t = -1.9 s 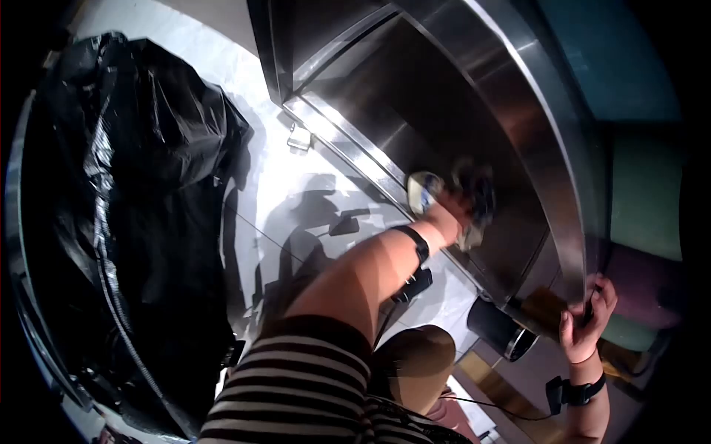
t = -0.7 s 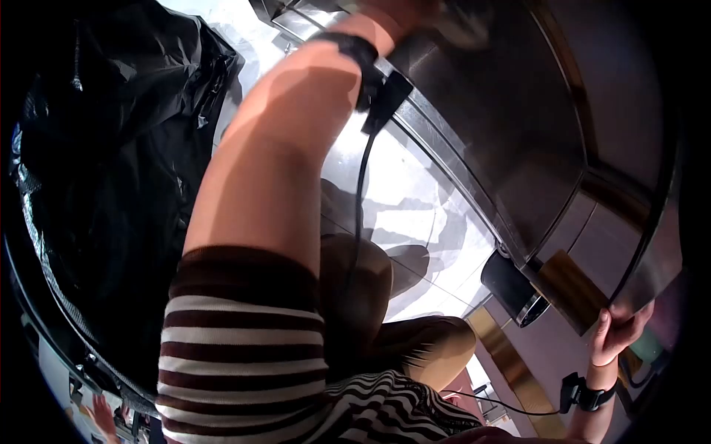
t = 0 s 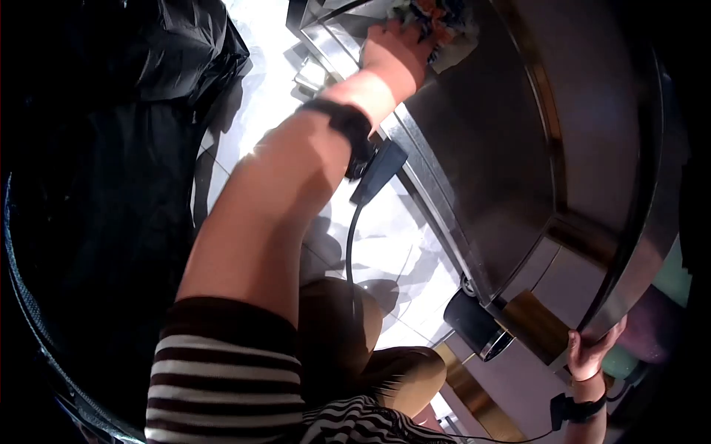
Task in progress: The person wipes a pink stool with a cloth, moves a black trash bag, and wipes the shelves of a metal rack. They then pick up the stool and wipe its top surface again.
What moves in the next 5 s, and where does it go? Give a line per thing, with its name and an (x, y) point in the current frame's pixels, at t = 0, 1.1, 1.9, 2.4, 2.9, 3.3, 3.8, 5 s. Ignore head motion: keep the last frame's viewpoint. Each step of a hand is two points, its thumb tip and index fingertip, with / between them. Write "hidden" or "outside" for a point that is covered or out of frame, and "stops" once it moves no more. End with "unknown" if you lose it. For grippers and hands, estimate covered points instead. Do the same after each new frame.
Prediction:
white cloth with blue and orange pattern: (440, 27) (540, 173) outside (469, 215) outside outside (625, 322) (628, 333)
black trash bag: (106, 178) (106, 178) (106, 178) (106, 178) (106, 178) (106, 178) (52, 221) hidden
left hand: (415, 57)/(433, 37) (532, 116)/(537, 106) (366, 31)/(369, 18) (464, 265)/(474, 257) outside outside unknown
right hand: (580, 334)/(615, 319) (569, 342)/(608, 323) (582, 335)/(617, 321) (583, 350)/(618, 338) (571, 440)/(627, 376) (565, 439)/(555, 420) (613, 333)/(643, 316) (612, 344)/(641, 328)

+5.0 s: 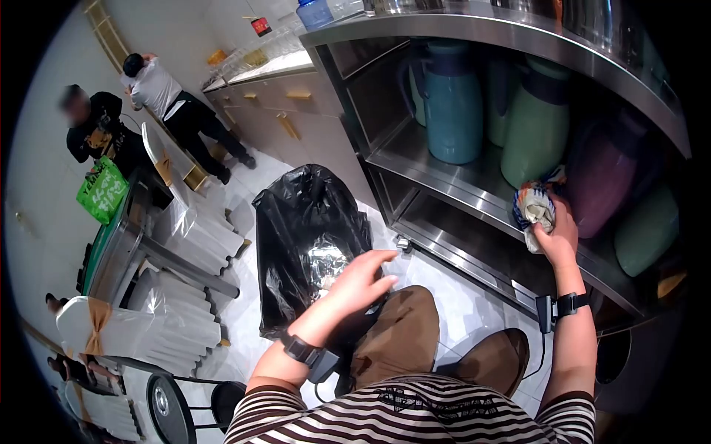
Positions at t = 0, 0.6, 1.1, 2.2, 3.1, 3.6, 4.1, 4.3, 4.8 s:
white cloth with blue and orange pattern: (537, 209) (407, 236) (289, 77) (347, 121) (376, 160) (390, 168) (352, 85) (369, 85) (369, 65)
left hand: (395, 280)/(394, 254) (410, 240)/(423, 237) (302, 79)/(278, 71) (347, 130)/(334, 116) (376, 172)/(380, 154) (389, 164)/(378, 142) (377, 88)/(371, 75) (377, 76)/(374, 67) (401, 56)/(403, 46)
right hand: (540, 224)/(551, 194) (501, 229)/(509, 194) (505, 233)/(509, 204) (505, 233)/(507, 203) (505, 232)/(510, 204) (506, 232)/(513, 204) (505, 232)/(511, 204) stops

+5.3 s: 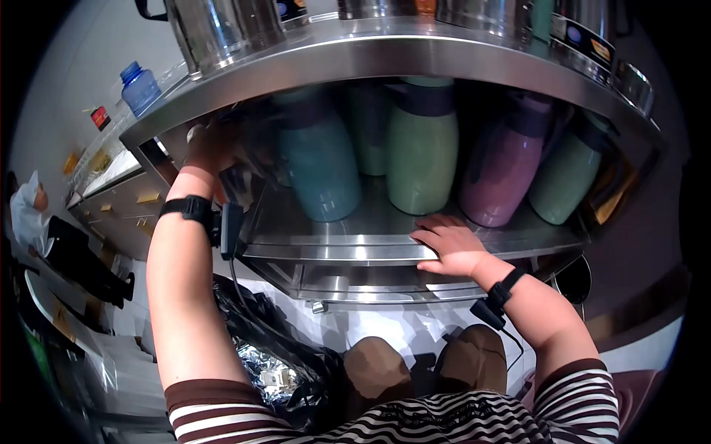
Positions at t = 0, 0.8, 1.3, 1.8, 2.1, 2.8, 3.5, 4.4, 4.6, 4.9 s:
white cloth with blue and orange pattern: (228, 155) (229, 207) (304, 289) (352, 243) (355, 239) (365, 250) (352, 263) (374, 310) (449, 324) (526, 292)
left hand: (238, 141)/(241, 125) (235, 211)/(240, 204) (278, 287)/(284, 259) (379, 256)/(374, 229) (384, 229)/(369, 220) (380, 251)/(365, 243) (323, 251)/(333, 242) (336, 303)/(361, 280) (447, 348)/(457, 319) (417, 306)/(420, 276)
right hand: (423, 264)/(417, 235) (428, 264)/(423, 235) (428, 263)/(422, 234) (428, 261)/(423, 233) (428, 263)/(423, 234) (429, 264)/(424, 234) (429, 263)/(425, 235) (420, 330)/(403, 299) (453, 323)/(418, 324) (529, 286)/(511, 258)

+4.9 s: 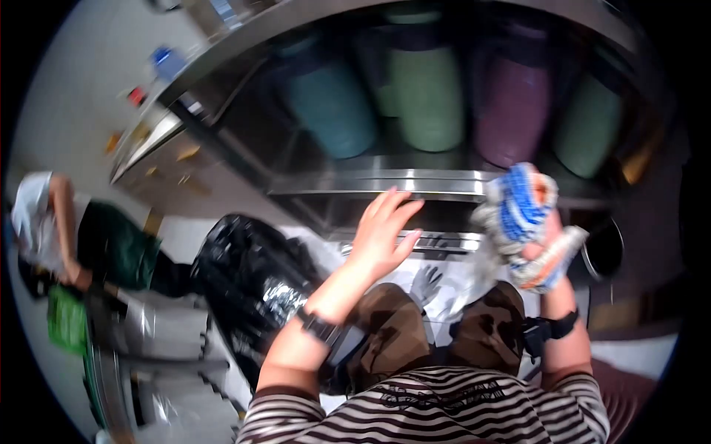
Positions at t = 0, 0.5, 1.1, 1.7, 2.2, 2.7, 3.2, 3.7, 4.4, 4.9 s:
white cloth with blue and orange pattern: (524, 228) (440, 182) (490, 193) (497, 188) (504, 190) (488, 196) (487, 194) (488, 197) (568, 226) (628, 197)
black trash bag: (261, 294) (261, 294) (261, 294) (276, 286) (289, 274) (251, 274) stops
left hand: (415, 235)/(417, 203) (399, 203)/(383, 170) (393, 208)/(376, 169) (332, 349)/(325, 321) (346, 325)/(350, 296) (333, 295)/(335, 284) (389, 229)/(389, 200) (444, 174)/(435, 175) (441, 172)/(425, 175) (442, 172)/(428, 174)
right hand: (525, 219)/(509, 188) (423, 196)/(409, 172) (489, 200)/(486, 169) (484, 205)/(492, 181) (484, 200)/(493, 177) (480, 203)/(485, 177) (481, 199)/(488, 173) (479, 198)/(489, 176) (571, 240)/(579, 226) (618, 214)/(635, 194)

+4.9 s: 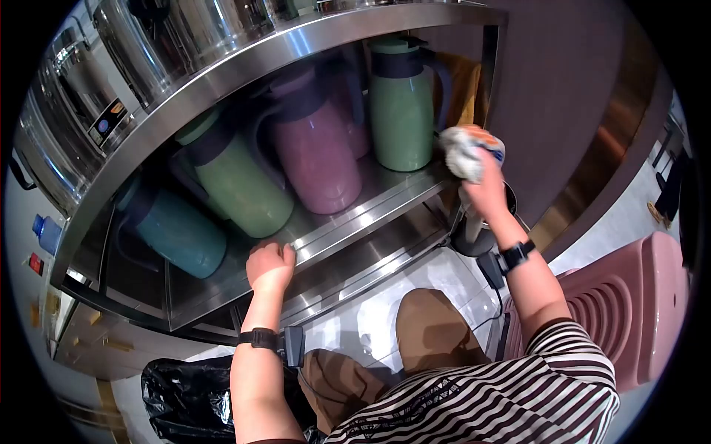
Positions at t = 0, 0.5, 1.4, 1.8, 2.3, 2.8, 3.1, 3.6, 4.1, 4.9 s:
white cloth with blue and orange pattern: (471, 155) (457, 169) (486, 188) (457, 171) (441, 199) (447, 171) (447, 176) (455, 190) (543, 94) (505, 85)
right hand: (470, 176)/(476, 148) (451, 186)/(447, 156) (488, 191)/(494, 174) (458, 182)/(453, 159) (448, 186)/(448, 167) (438, 142)/(441, 131) (440, 144)/(440, 140) (457, 168)/(454, 162) (562, 84)/(566, 62) (499, 100)/(508, 74)

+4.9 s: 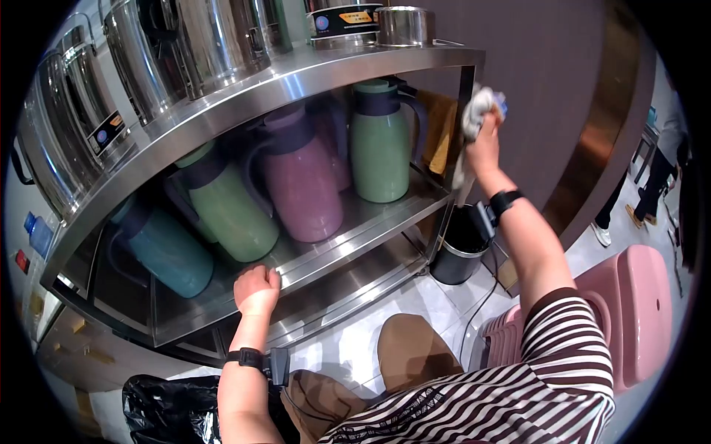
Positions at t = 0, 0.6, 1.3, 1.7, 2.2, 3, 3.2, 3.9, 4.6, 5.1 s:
white cloth with blue and orange pattern: (480, 120) (456, 234) (527, 362) hidden hidden hidden hidden hidden hidden (661, 336)
left hand: (273, 272)/(264, 280) (275, 274)/(267, 280) (280, 321)/(268, 290) (279, 416)/(281, 391) (379, 402)/(374, 378) (412, 419)/(398, 412) outside/(304, 440) outside unknown
right hand: (474, 134)/(483, 109) (470, 239)/(472, 214) (538, 370)/(539, 337) unknown

